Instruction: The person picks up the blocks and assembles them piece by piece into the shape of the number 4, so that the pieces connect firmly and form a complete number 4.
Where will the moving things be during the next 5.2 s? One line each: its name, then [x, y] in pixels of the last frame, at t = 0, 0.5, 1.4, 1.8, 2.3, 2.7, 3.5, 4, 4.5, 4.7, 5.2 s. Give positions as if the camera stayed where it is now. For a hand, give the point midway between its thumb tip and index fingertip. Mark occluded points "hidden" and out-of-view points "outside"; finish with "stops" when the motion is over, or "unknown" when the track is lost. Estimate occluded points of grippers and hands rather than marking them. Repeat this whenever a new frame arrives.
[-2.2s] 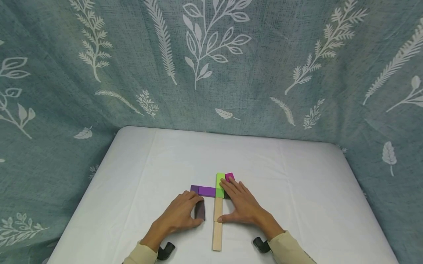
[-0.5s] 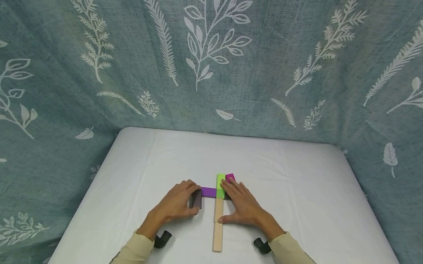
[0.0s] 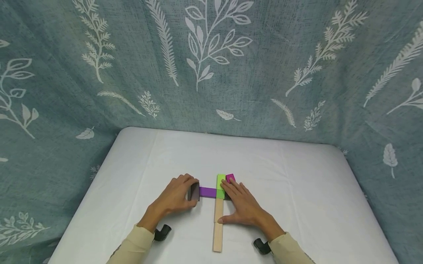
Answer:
dark brown rectangular block: [195, 191] [193, 186] [195, 178] stops
left hand: [204, 189] [202, 184] [203, 175] [204, 175] [205, 176] [205, 176] [205, 176] [205, 176] [206, 174] [206, 173] [215, 170]

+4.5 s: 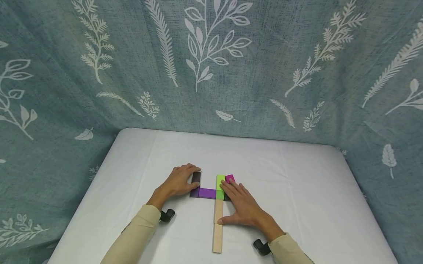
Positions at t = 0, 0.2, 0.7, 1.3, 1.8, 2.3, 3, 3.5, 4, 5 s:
left hand: [205, 175] [206, 173] [215, 170] [231, 173] [237, 173] [237, 171] [236, 171] [237, 175] [237, 177] [233, 171]

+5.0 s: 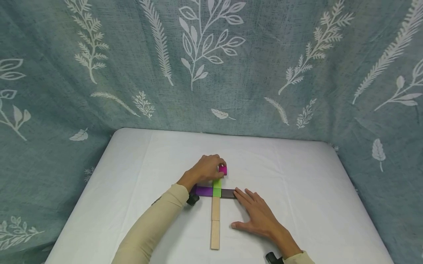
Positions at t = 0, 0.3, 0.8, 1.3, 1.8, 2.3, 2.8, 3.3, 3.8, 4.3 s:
small magenta block: [223, 170] [212, 166] [197, 164] [194, 165] stops
left hand: [229, 169] [218, 165] [205, 163] [201, 164] stops

